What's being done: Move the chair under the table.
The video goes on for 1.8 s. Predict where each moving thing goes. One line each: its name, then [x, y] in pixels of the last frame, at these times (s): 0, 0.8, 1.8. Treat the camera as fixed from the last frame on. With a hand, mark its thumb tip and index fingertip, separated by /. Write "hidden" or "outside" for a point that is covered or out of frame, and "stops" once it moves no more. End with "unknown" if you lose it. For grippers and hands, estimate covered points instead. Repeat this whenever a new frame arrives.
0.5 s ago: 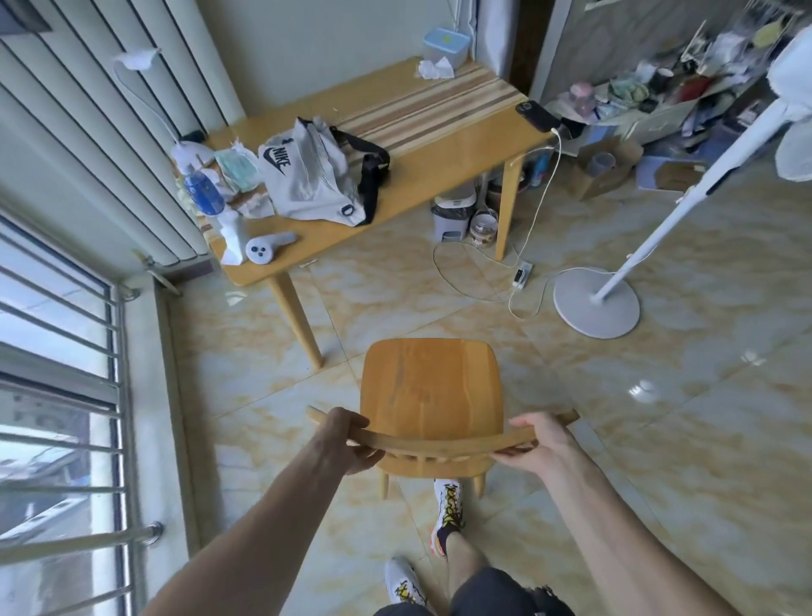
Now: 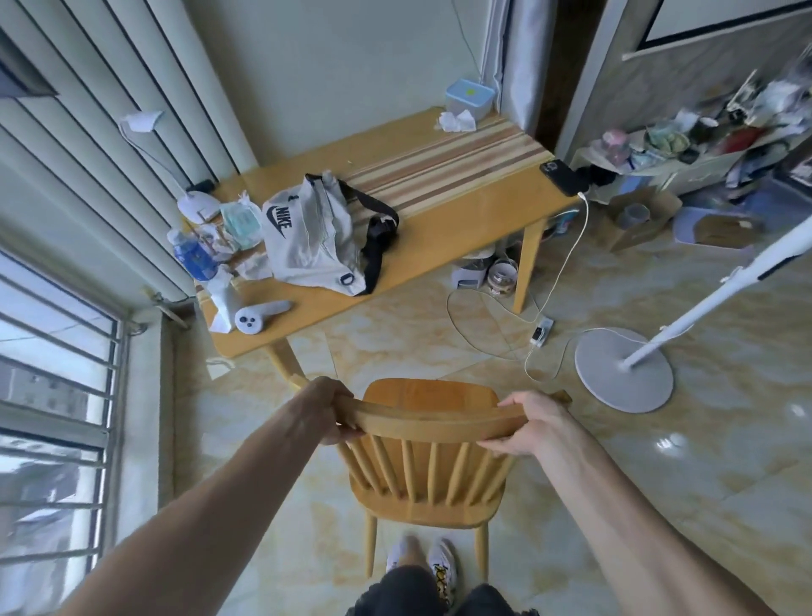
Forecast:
wooden chair: [431, 455] [404, 271] [410, 272]
left hand: [361, 407]/[347, 411] [353, 282]/[348, 281] [358, 281]/[318, 289]
right hand: [496, 416]/[501, 414] [453, 252]/[452, 249] [452, 238]/[456, 225]

